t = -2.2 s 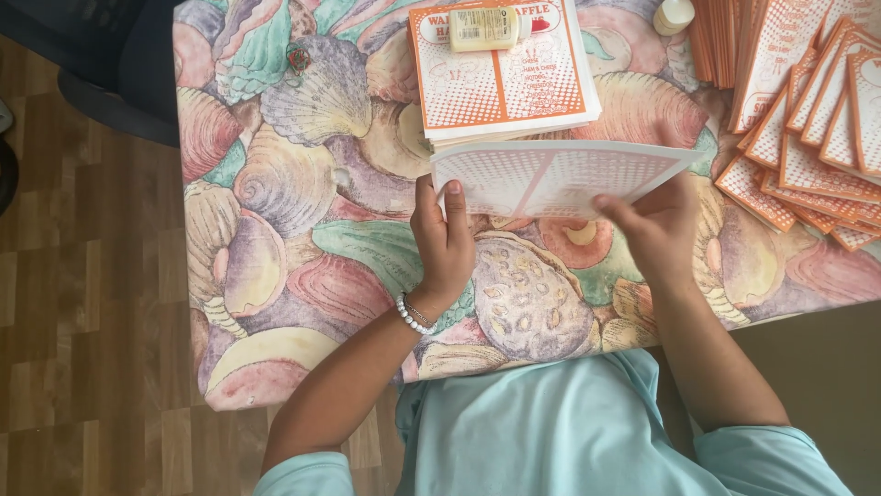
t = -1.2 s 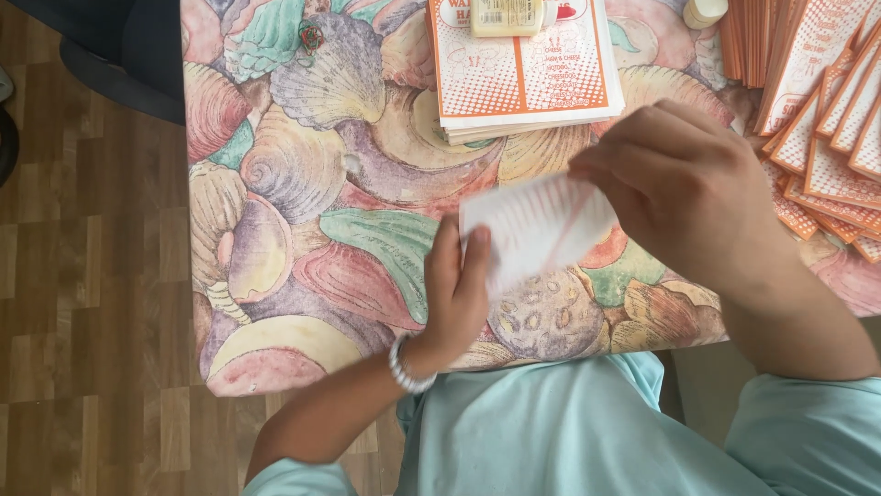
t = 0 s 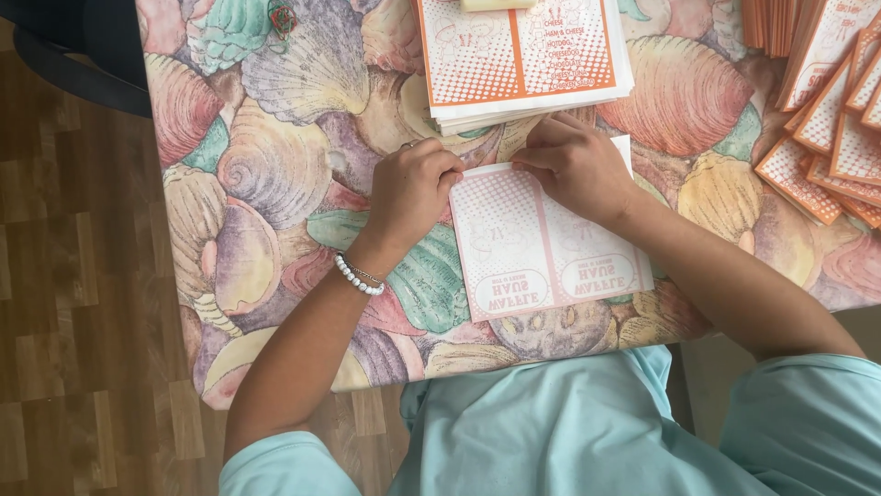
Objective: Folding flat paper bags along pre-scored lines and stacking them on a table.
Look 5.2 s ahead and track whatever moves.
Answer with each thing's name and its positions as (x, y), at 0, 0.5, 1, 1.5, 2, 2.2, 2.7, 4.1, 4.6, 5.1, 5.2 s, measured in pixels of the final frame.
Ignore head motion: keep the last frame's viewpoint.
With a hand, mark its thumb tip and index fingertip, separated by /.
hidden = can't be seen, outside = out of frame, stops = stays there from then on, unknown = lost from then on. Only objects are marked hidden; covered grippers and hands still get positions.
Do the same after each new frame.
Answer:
left hand: (456, 176)/(460, 172) (454, 180)/(459, 182) (465, 185)/(482, 180) (476, 180)/(481, 179) (469, 185)/(476, 179) (465, 187)/(477, 176) (472, 205)/(487, 179) (489, 205)/(501, 174) (483, 203)/(508, 170) (489, 205)/(511, 170) (492, 204)/(509, 170)
right hand: (523, 164)/(517, 159) (541, 168)/(530, 170) (541, 179)/(527, 174) (539, 183)/(531, 178) (540, 186)/(511, 181) (540, 185)/(509, 180) (541, 186)/(513, 178) (554, 176)/(541, 173) (556, 179)/(547, 175) (554, 177)/(547, 174) (561, 175)/(553, 172)

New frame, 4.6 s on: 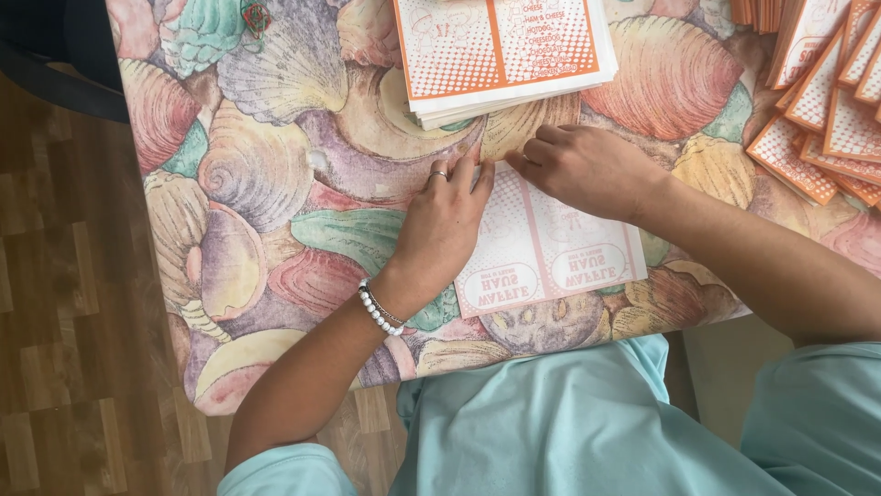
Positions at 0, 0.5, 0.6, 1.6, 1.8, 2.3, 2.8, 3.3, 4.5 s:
left hand: (465, 197)/(490, 161) (472, 199)/(493, 161) (476, 197)/(492, 162) (493, 193)/(519, 157) (495, 193)/(515, 160) (501, 191)/(529, 156) (502, 194)/(527, 158) (503, 195)/(526, 159) (468, 192)/(482, 171)
right hand: (540, 168)/(531, 165) (538, 167)/(532, 164) (546, 164)/(537, 162) (571, 160)/(554, 159) (586, 156)/(577, 157) (581, 157)/(565, 158) (597, 153)/(605, 157) (615, 149)/(611, 145) (604, 153)/(598, 159)

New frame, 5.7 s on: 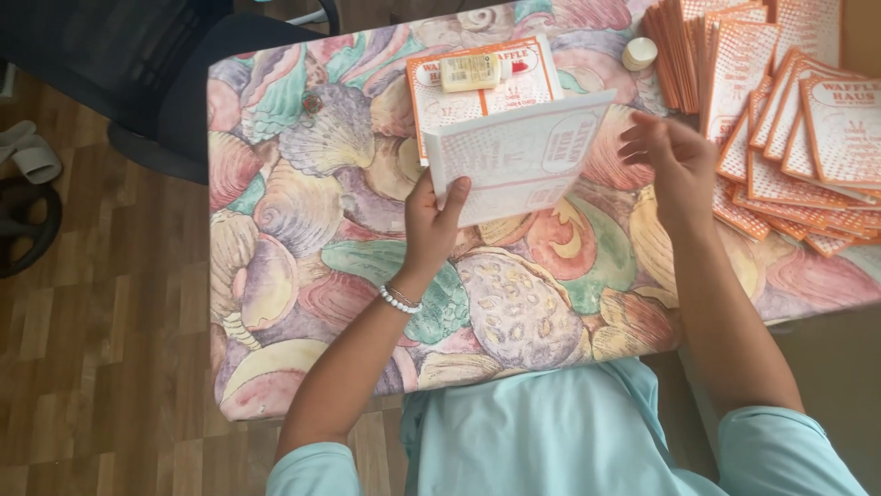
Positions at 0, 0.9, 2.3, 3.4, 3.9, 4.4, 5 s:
white and orange printed paper bag sheet: (516, 163) (534, 241) (511, 264) (509, 264) (509, 265) stops
left hand: (467, 172)/(470, 176) (465, 233)/(453, 204) (459, 238)/(449, 207) (461, 237)/(450, 205) (460, 236)/(450, 200) (461, 239)/(468, 187) (465, 235)/(474, 196)
right hand: (657, 124)/(635, 117) (463, 147)/(465, 147) (460, 199)/(457, 194) (476, 208)/(477, 209) (472, 208)/(473, 210) (473, 209)/(479, 213) (548, 197)/(538, 195)

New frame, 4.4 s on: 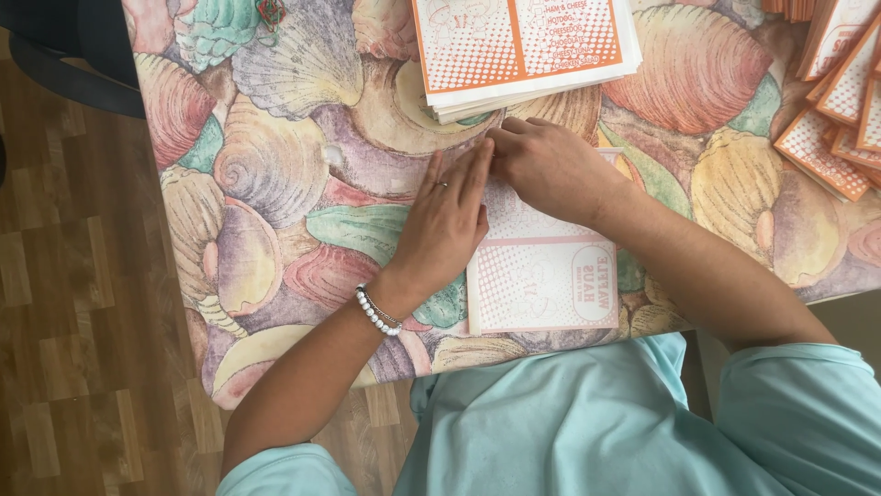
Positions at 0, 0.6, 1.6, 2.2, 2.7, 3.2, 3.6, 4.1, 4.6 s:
left hand: (480, 206)/(493, 142) (485, 200)/(496, 149) (485, 198)/(501, 152) (489, 194)/(512, 151) (497, 190)/(513, 158) (497, 189)/(527, 150) (502, 188)/(533, 151) (491, 184)/(515, 156) (527, 191)/(510, 158)
right hand: (495, 166)/(502, 170) (591, 147)/(578, 144) (584, 168)/(582, 170) (591, 166)/(553, 154) (583, 160)/(582, 160) (595, 161)/(596, 160) (648, 161)/(660, 164) (610, 172)/(601, 167) (582, 171)/(581, 178)

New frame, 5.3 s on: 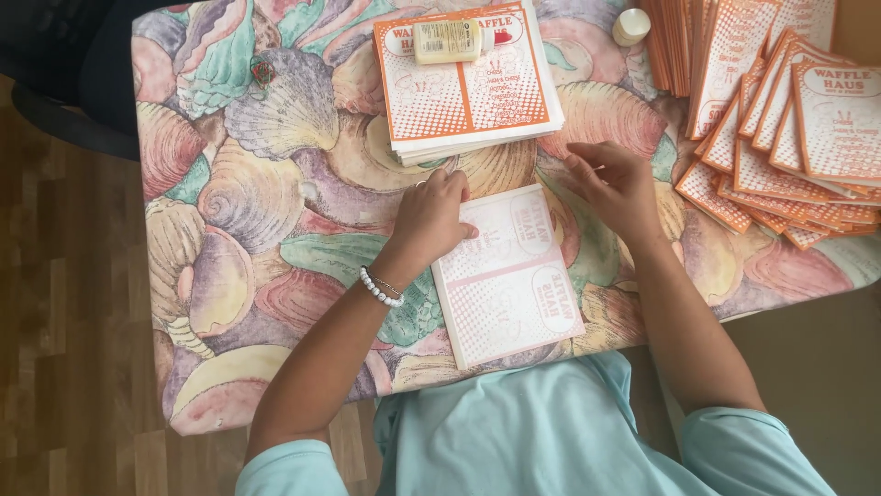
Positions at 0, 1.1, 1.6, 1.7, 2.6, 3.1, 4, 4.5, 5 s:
white and orange printed paper bag sheet: (501, 273) (512, 159) (511, 159) (509, 191) (478, 194) (503, 165) (484, 171) (445, 165) (464, 174)
left hand: (471, 234)/(462, 202) (443, 163)/(445, 153) (429, 165)/(432, 151) (423, 165)/(430, 153) (482, 140)/(485, 90) (485, 150)/(474, 119) (448, 124)/(455, 115) (425, 110)/(435, 113) (426, 119)/(429, 121)
right hand: (569, 158)/(568, 146) (526, 146)/(549, 107) (542, 163)/(549, 138) (547, 166)/(548, 151) (454, 173)/(461, 67) (497, 150)/(525, 75) (511, 164)/(539, 80) (482, 197)/(490, 172) (523, 171)/(527, 109)

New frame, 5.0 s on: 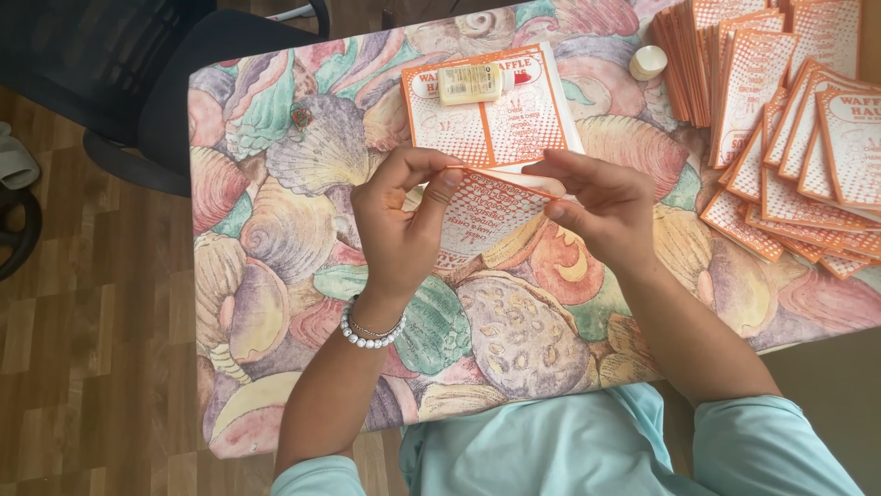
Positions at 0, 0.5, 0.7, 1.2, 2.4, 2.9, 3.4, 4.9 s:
white and orange printed paper bag sheet: (489, 214) (495, 202) (498, 217) (511, 217) (521, 255) stops
left hand: (453, 167)/(456, 168) (457, 170)/(455, 177) (465, 175)/(463, 177) (465, 167)/(471, 165) (486, 284)/(491, 248) (485, 285)/(495, 242) (486, 287)/(507, 252) (485, 294)/(506, 255)
right hand: (545, 208)/(547, 151) (550, 194)/(555, 186) (563, 181)/(563, 180) (515, 194)/(532, 165) (517, 295)/(521, 292) (531, 293)/(528, 293) (552, 295)/(545, 295) (534, 233)/(519, 221)

